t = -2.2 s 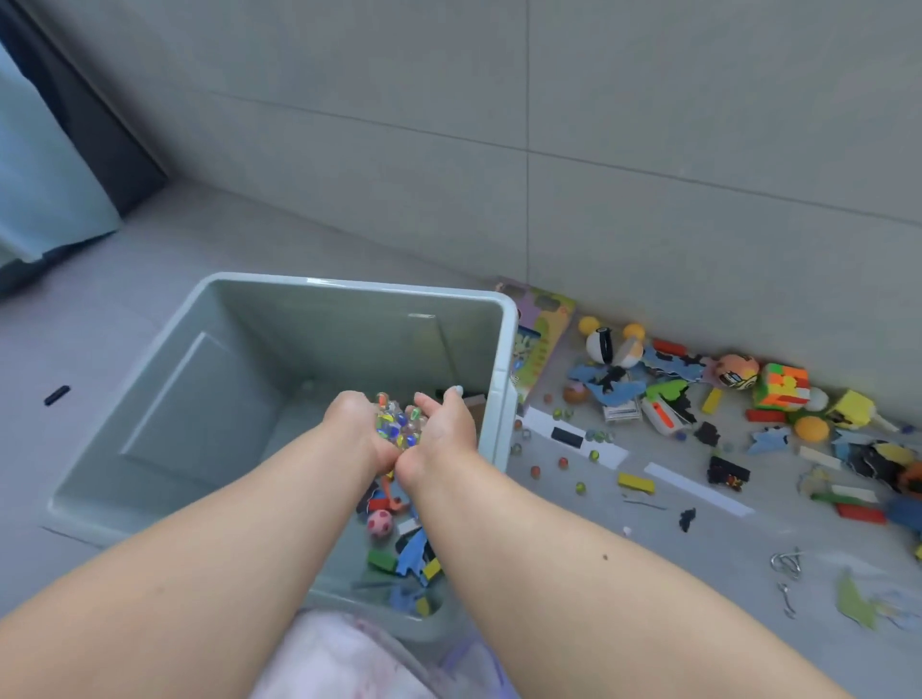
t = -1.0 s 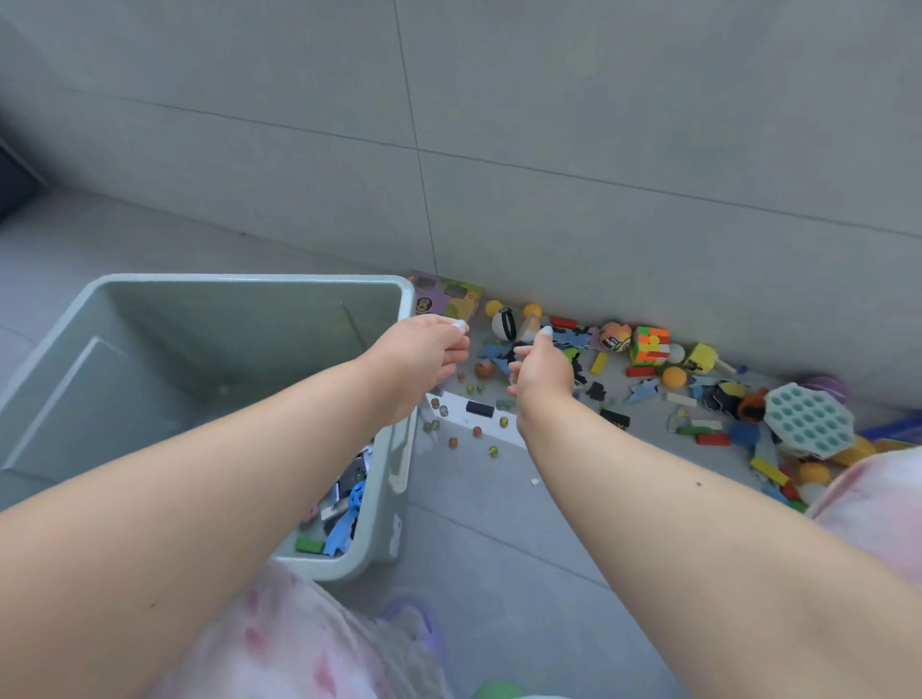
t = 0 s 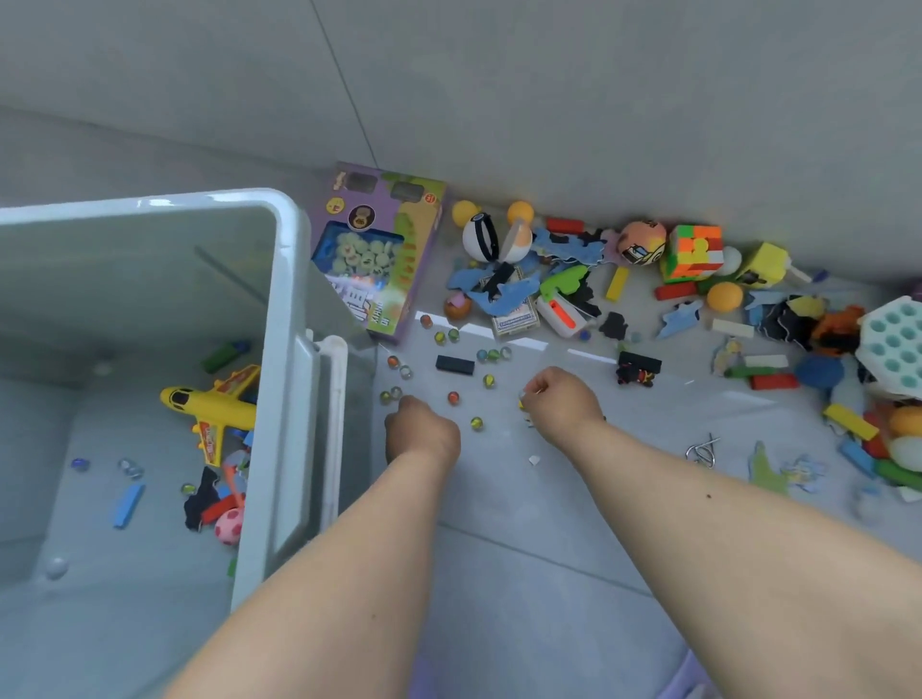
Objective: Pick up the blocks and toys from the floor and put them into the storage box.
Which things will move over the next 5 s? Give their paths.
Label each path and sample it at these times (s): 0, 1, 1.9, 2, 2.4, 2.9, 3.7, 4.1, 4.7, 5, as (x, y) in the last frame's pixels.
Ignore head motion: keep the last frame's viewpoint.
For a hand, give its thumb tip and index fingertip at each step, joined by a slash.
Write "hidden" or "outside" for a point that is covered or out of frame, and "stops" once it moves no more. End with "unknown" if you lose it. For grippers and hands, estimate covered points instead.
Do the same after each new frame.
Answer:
bunch of glass marbles: (449, 375) (470, 397) (428, 423) (424, 427) (436, 416) (388, 450) (397, 465) (381, 429) (408, 425) (405, 413)
left hand: (427, 425)/(419, 415) (457, 397)/(465, 389) (420, 380)/(430, 398) (417, 384)/(428, 399) (424, 378)/(445, 379) (359, 424)/(376, 433) (369, 434)/(384, 439) (397, 397)/(404, 384) (395, 394)/(405, 398) (388, 388)/(398, 389)
right hand: (530, 389)/(529, 392) (491, 398)/(486, 392) (497, 354)/(477, 342) (495, 354)/(477, 345) (441, 396)/(424, 384) (397, 396)/(384, 359) (422, 394)/(402, 385) (383, 414)/(381, 407) (447, 336)/(426, 318) (449, 340)/(428, 327)

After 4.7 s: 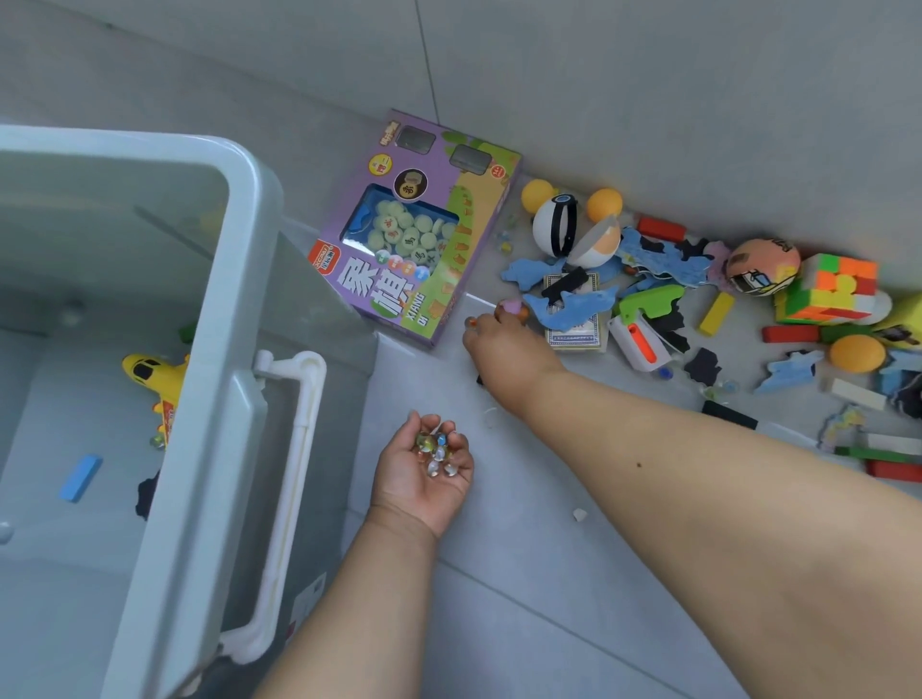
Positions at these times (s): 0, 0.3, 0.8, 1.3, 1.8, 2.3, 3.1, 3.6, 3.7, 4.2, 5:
bunch of glass marbles: (435, 450) (433, 431) (415, 453) (424, 443) (435, 447) (528, 447) (564, 433) (576, 442) (573, 449) (556, 445) (518, 447)
dark blue marble: (664, 373) (664, 373) (664, 373) (664, 373) (664, 373) (664, 373) (664, 373) (664, 373) (664, 373) (677, 375) (505, 461)
left hand: (425, 411)/(437, 422) (417, 400)/(429, 407) (406, 416)/(414, 427) (425, 396)/(428, 416) (430, 403)/(443, 401) (526, 395)/(543, 418) (558, 387)/(593, 399) (574, 395)/(599, 413) (569, 399)/(597, 420) (553, 403)/(579, 413) (522, 399)/(535, 414)
right hand: (496, 348)/(473, 321) (498, 355)/(475, 334) (469, 406)/(439, 393) (486, 349)/(480, 325) (441, 391)/(437, 377) (686, 393)/(723, 372) (584, 430)/(581, 424) (688, 382)/(696, 356) (678, 382)/(685, 352) (687, 380)/(687, 361) (585, 459)/(594, 429)

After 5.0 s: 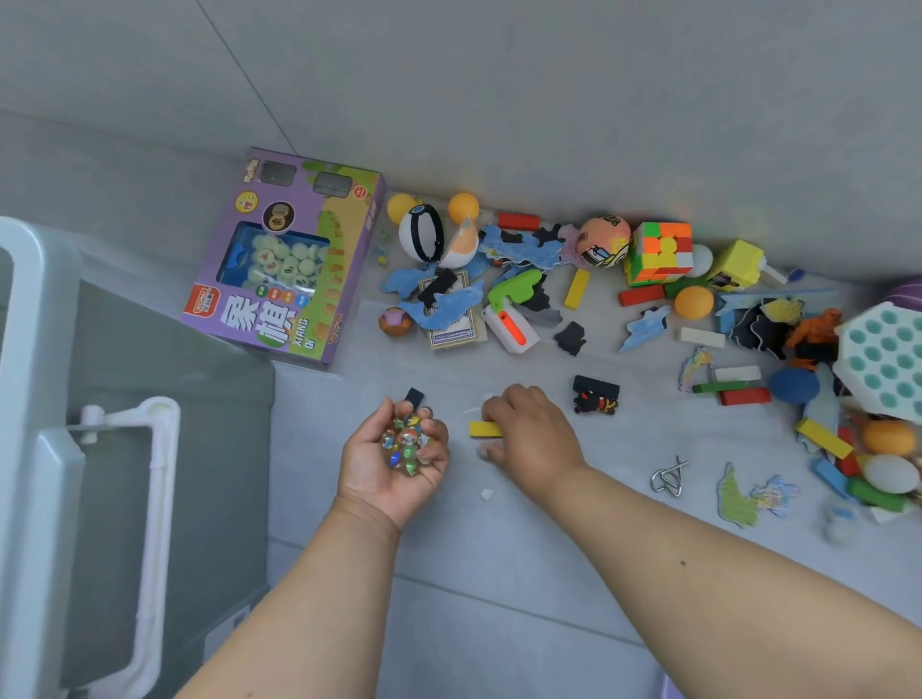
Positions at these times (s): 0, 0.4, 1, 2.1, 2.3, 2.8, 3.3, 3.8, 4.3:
bunch of glass marbles: (403, 444) (383, 458) (401, 463) (414, 465) (409, 469) (384, 473) (354, 482) (371, 456) (126, 355)
dark blue marble: (395, 460) (373, 474) (389, 476) (402, 480) (398, 484) (372, 491) (345, 498) (360, 474) (98, 379)
yellow block: (486, 429) (508, 401) (536, 390) (608, 376) (597, 384) (573, 390) (525, 389) (474, 388) (206, 137)
black block: (413, 399) (413, 399) (413, 399) (413, 399) (413, 399) (413, 399) (406, 406) (463, 393) (190, 130)
black block with black-red patterned piece: (595, 395) (595, 395) (595, 395) (595, 395) (585, 392) (571, 402) (398, 423) (465, 398) (200, 270)
left hand: (403, 400)/(413, 411) (386, 414)/(390, 425) (400, 417)/(409, 425) (412, 423)/(424, 431) (410, 426)/(421, 434) (389, 435)/(392, 438) (353, 445)/(360, 443) (367, 412)/(375, 422) (117, 241)/(99, 273)
right hand: (483, 442)/(489, 413) (516, 408)/(505, 381) (559, 403)/(544, 387) (616, 388)/(620, 366) (601, 391)/(604, 371) (568, 399)/(588, 381) (415, 414)/(395, 382) (469, 404)/(479, 392) (169, 171)/(183, 201)

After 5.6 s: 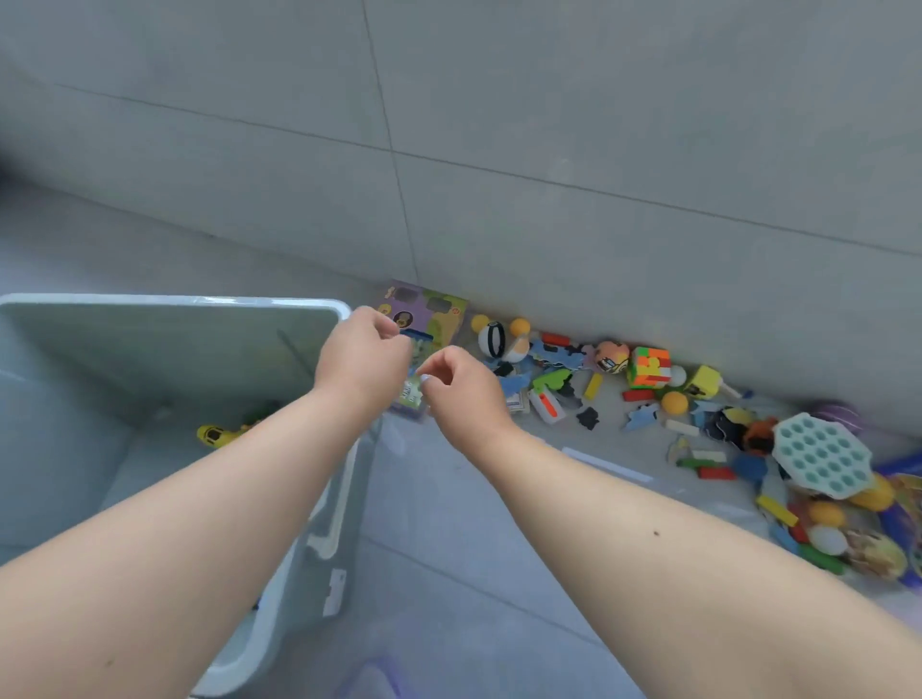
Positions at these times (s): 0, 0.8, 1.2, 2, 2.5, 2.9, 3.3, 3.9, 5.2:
twisted metal wire puzzle: hidden (668, 518) (641, 520) (602, 545) (636, 536) (625, 534) hidden hidden hidden
small metal hook: (658, 561) (658, 561) (654, 556) (646, 547) hidden hidden hidden hidden hidden
green puzzle piece: (707, 547) (707, 547) (707, 547) (707, 547) (711, 544) (639, 520) (634, 514) (643, 473) (614, 473)
light blue patterned puzzle piece: (742, 548) (742, 548) (742, 548) (742, 548) (747, 536) (677, 478) (677, 478) (661, 465) (638, 463)
green block: (697, 463) (697, 463) (697, 463) (697, 463) (697, 463) (697, 463) (697, 463) (697, 463) (665, 465)
left hand: (391, 337)/(394, 330) (587, 507)/(589, 513) (597, 515)/(599, 526) (599, 519)/(613, 534) (633, 518)/(631, 530) (620, 518)/(627, 530) (609, 519)/(613, 523) (611, 506)/(616, 506) (605, 457)/(621, 463)
right hand: (428, 376)/(419, 375) (659, 527)/(673, 529) (634, 521)/(640, 519) (650, 556)/(648, 550) (689, 553)/(752, 538) (677, 535)/(713, 511) (621, 519)/(659, 495) (633, 484)/(656, 463) (687, 475)/(685, 451)

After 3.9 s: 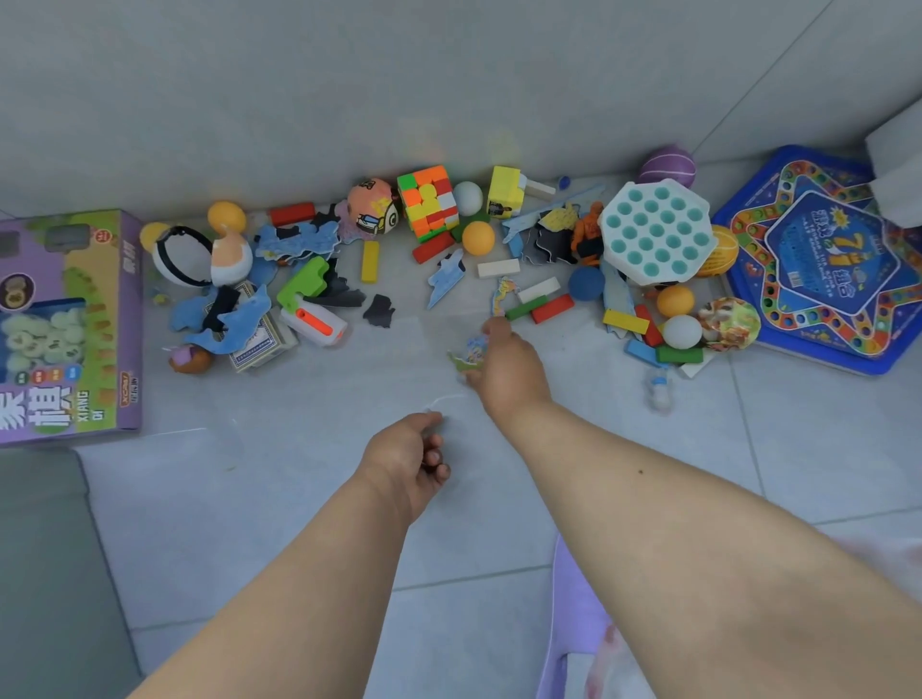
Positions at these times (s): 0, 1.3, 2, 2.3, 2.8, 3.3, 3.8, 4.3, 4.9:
green puzzle piece: (465, 360) (415, 394) (396, 391) (384, 350) (358, 358) (356, 361) (354, 365) (334, 376) (312, 390)
light blue patterned puzzle piece: (475, 347) (427, 378) hidden hidden hidden hidden hidden hidden hidden
green block: (527, 307) (496, 327) (394, 366) (406, 376) (397, 381) (380, 405) (384, 403) (354, 403) (343, 436)
white block: (539, 290) hidden (420, 394) (411, 408) (390, 411) (394, 421) (397, 425) (371, 421) (352, 455)
red block: (552, 308) hidden hidden (506, 295) (469, 298) (404, 352) (404, 365) (357, 371) (349, 415)
curved multicolor puzzle piece: (501, 295) (501, 295) (501, 295) (501, 295) (446, 310) (424, 341) (400, 377) hidden hidden
left hand: (441, 421)/(446, 420) (410, 363)/(432, 363) (404, 343)/(421, 346) (418, 349)/(412, 346) (397, 366)/(388, 350) (391, 338)/(393, 350) (402, 375)/(386, 363) (358, 357)/(359, 361) (353, 382)/(352, 376)
right hand: (465, 372)/(485, 330) (524, 329)/(516, 296) (550, 323)/(583, 316) (496, 300)/(520, 273) (439, 310)/(472, 300) (373, 391)/(401, 346) (398, 355)/(396, 337) (394, 344)/(379, 340) (414, 360)/(409, 354)

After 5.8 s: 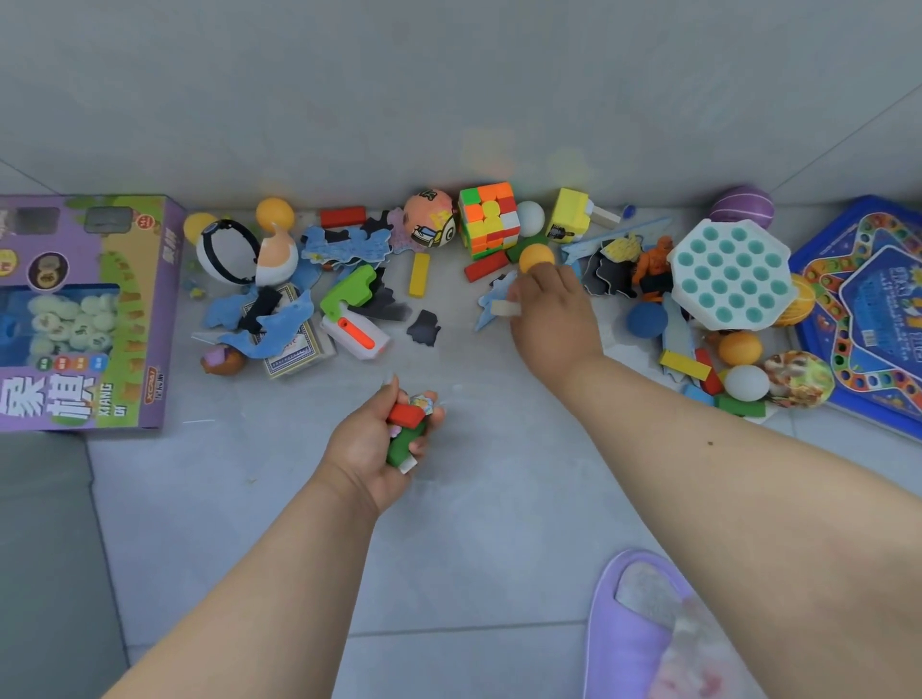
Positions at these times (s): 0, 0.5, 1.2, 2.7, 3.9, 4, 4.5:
green block: (405, 442) (401, 447) (398, 450) outside hidden hidden hidden
white block: (408, 463) (401, 469) (399, 470) outside hidden hidden hidden
red block: (406, 415) (401, 420) (400, 422) outside hidden hidden hidden
cream block: (506, 308) (487, 331) (534, 256) (95, 202) hidden hidden hidden
blue shark-shaped puzzle piece: (494, 295) (476, 319) (519, 240) (12, 152) hidden hidden hidden
orange ping-pong ball: (536, 258) (536, 258) hidden (92, 326) outside outside hidden
red block: (486, 265) (486, 265) (486, 265) (36, 270) hidden hidden hidden
left hand: (400, 378)/(403, 401) (395, 384)/(400, 406) (394, 386)/(398, 410) outside unknown
right hand: (531, 322)/(522, 306) (494, 333)/(501, 307) (544, 262)/(546, 235) (16, 235)/(70, 263) outside outside outside

